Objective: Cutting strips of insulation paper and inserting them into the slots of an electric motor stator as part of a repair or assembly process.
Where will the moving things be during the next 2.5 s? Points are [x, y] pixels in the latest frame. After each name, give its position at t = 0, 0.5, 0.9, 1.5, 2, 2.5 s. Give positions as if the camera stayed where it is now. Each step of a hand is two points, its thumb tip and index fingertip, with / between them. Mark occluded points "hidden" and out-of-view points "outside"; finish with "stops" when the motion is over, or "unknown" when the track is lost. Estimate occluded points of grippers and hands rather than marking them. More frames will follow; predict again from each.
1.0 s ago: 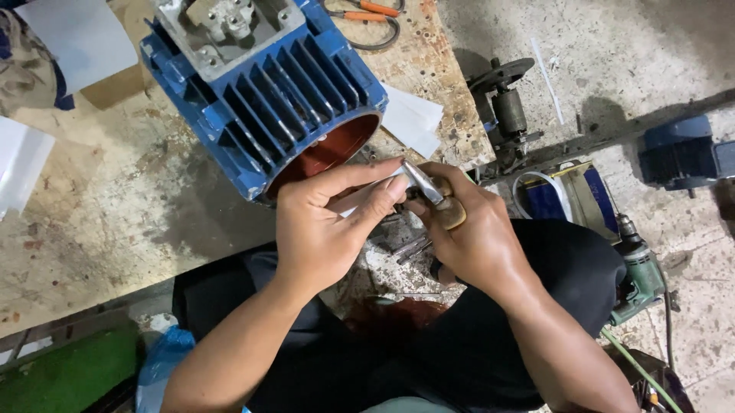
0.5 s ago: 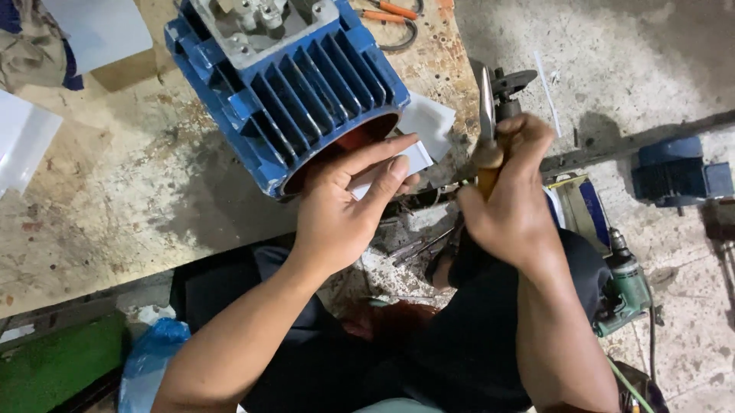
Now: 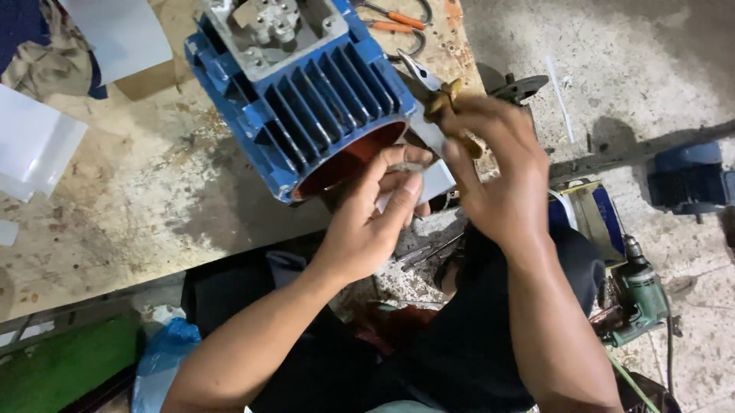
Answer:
small white insulation paper strip: [424, 184] [435, 216] [445, 188] [452, 196] [421, 172] [443, 173]
left hand: [419, 186]/[428, 165] [423, 202]/[435, 170] [440, 193]/[439, 173] [445, 194]/[448, 175] [419, 179]/[415, 148] [438, 193]/[438, 160]
right hand: [447, 139]/[447, 123] [457, 210]/[466, 171] [449, 180]/[456, 174] [462, 177]/[449, 163] [429, 194]/[443, 143] [447, 179]/[457, 164]

